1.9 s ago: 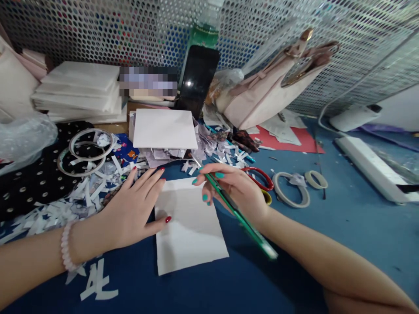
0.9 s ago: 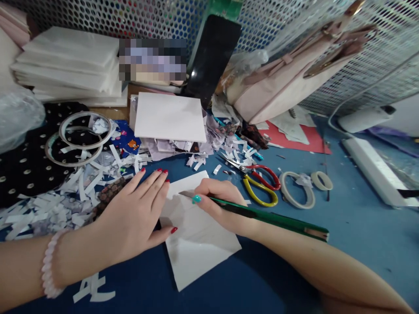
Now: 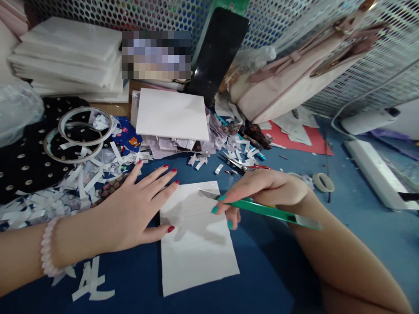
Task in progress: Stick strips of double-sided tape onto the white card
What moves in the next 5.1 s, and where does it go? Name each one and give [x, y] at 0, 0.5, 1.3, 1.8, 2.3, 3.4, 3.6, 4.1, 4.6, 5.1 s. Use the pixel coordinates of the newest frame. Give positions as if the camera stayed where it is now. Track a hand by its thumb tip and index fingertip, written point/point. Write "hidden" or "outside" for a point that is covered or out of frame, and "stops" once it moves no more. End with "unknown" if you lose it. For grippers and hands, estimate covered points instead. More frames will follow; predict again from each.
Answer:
white card: [196, 235] [196, 234] [192, 243] stops
green craft knife: [261, 210] [221, 191] [234, 156] [237, 156] [240, 157] [243, 151] [239, 152] [238, 153] [243, 154] [252, 160]
left hand: [175, 226]/[178, 186] [173, 224]/[178, 186] [171, 230]/[183, 192] [170, 229]/[182, 190] stops
right hand: [247, 205]/[220, 208] [221, 193]/[210, 192] [195, 192]/[200, 197] [196, 191]/[199, 197] [193, 193]/[196, 197] [195, 194]/[197, 195] [191, 194]/[194, 196] [191, 194]/[192, 195] [191, 192]/[198, 195] [197, 191]/[203, 197]

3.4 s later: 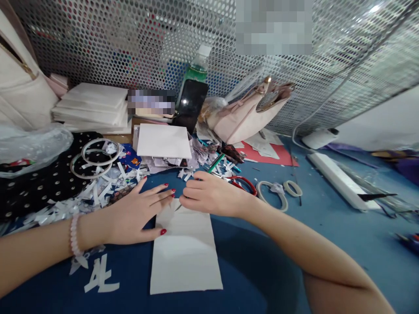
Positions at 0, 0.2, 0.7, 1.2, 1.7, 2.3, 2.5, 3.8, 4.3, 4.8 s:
green craft knife: [214, 165] [212, 165] [211, 166] [215, 167] [222, 170] [233, 180] [236, 182] [235, 205] [238, 206] [238, 217]
left hand: [165, 231]/[175, 199] [165, 231]/[175, 199] [165, 231]/[174, 200] [165, 231]/[176, 200] [165, 230]/[174, 199] [167, 230]/[174, 200] [167, 231]/[173, 201] [171, 237]/[171, 199] [170, 237]/[171, 201] [166, 250]/[171, 202]
right hand: [184, 198]/[187, 200] [182, 199]/[185, 201] [181, 198]/[183, 201] [182, 197]/[188, 200] [186, 196]/[192, 202] [199, 199]/[202, 207] [198, 199]/[201, 208] [192, 207]/[189, 215] [193, 208]/[190, 214] [191, 212]/[187, 217]

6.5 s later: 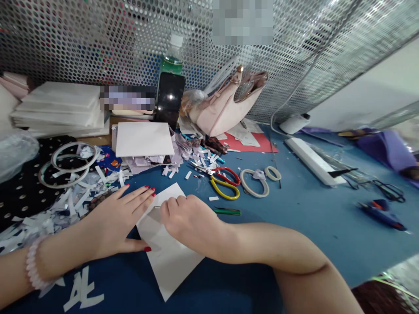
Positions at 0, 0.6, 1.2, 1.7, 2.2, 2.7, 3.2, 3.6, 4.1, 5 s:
green craft knife: [219, 210] [218, 203] [221, 211] [222, 215] [224, 214] [226, 222] [228, 231] [228, 231] [226, 234] [230, 236]
right hand: [177, 211]/[173, 216] [175, 208]/[175, 215] [174, 211]/[171, 216] [176, 212]/[173, 216] [176, 212]/[175, 217] [182, 216]/[178, 220] [179, 217]/[177, 222] [184, 219]/[178, 223] stops

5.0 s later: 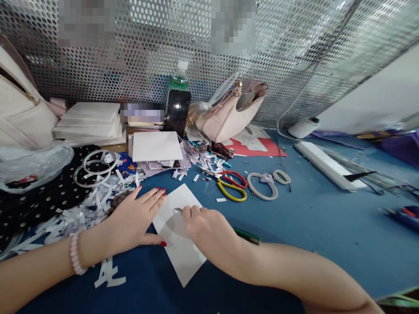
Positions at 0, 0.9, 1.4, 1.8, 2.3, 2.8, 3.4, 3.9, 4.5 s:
green craft knife: [238, 232] [224, 177] [219, 211] [217, 216] [218, 215] [213, 224] [213, 232] [213, 232] [218, 232]
right hand: [196, 217]/[191, 222] [194, 185]/[187, 194] [187, 210]/[187, 222] [180, 216]/[182, 227] [178, 208]/[185, 221] [172, 209]/[182, 222] [172, 214]/[182, 227] [173, 216]/[183, 229] [176, 221]/[183, 233]

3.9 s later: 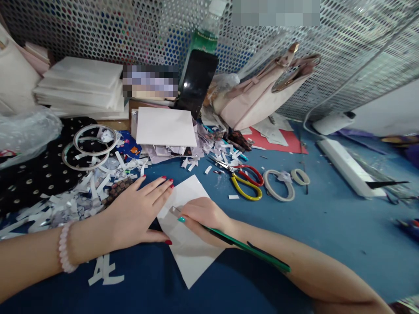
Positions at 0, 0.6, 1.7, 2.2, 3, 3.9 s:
white card: [192, 230] [192, 230] [194, 229] [194, 226] [193, 216] [193, 204]
green craft knife: [232, 242] [236, 241] [225, 211] [258, 218] [245, 221] [250, 199]
left hand: [171, 238]/[172, 190] [170, 237]/[173, 190] [173, 237]/[171, 190] [180, 241]/[162, 195] [177, 230]/[161, 195] [170, 225]/[162, 200]
right hand: [182, 215]/[192, 230] [184, 222]/[190, 232] [208, 198]/[209, 197] [187, 249]/[197, 209] [191, 259]/[190, 226] [208, 237]/[199, 214]

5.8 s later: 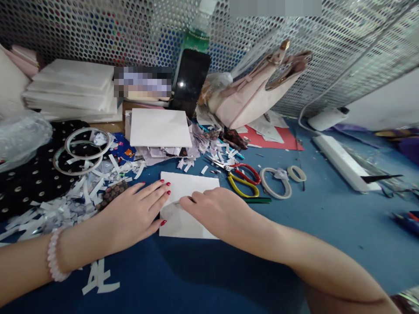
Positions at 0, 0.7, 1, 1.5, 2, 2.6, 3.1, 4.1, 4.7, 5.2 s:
white card: [191, 206] [191, 206] [192, 207] [189, 213] [185, 227] [186, 226] [185, 227] [184, 227] [182, 250] [181, 263]
green craft knife: [249, 200] [251, 212] [191, 194] [198, 185] [239, 222] [235, 221] [235, 224] [241, 227] [197, 194] [233, 238]
left hand: [165, 215]/[170, 194] [165, 215]/[168, 194] [164, 217]/[168, 194] [166, 230]/[170, 193] [163, 236]/[171, 195] [162, 234]/[172, 199] [162, 234]/[172, 199] [163, 234]/[172, 196] [151, 242]/[174, 210] [153, 261]/[175, 218]
right hand: [203, 205]/[192, 209] [205, 209]/[190, 211] [201, 195]/[197, 200] [204, 187]/[199, 187] [185, 215]/[183, 213] [178, 216]/[176, 213] [180, 218]/[176, 211] [190, 222]/[180, 216] [197, 195]/[190, 191] [227, 204]/[216, 200]

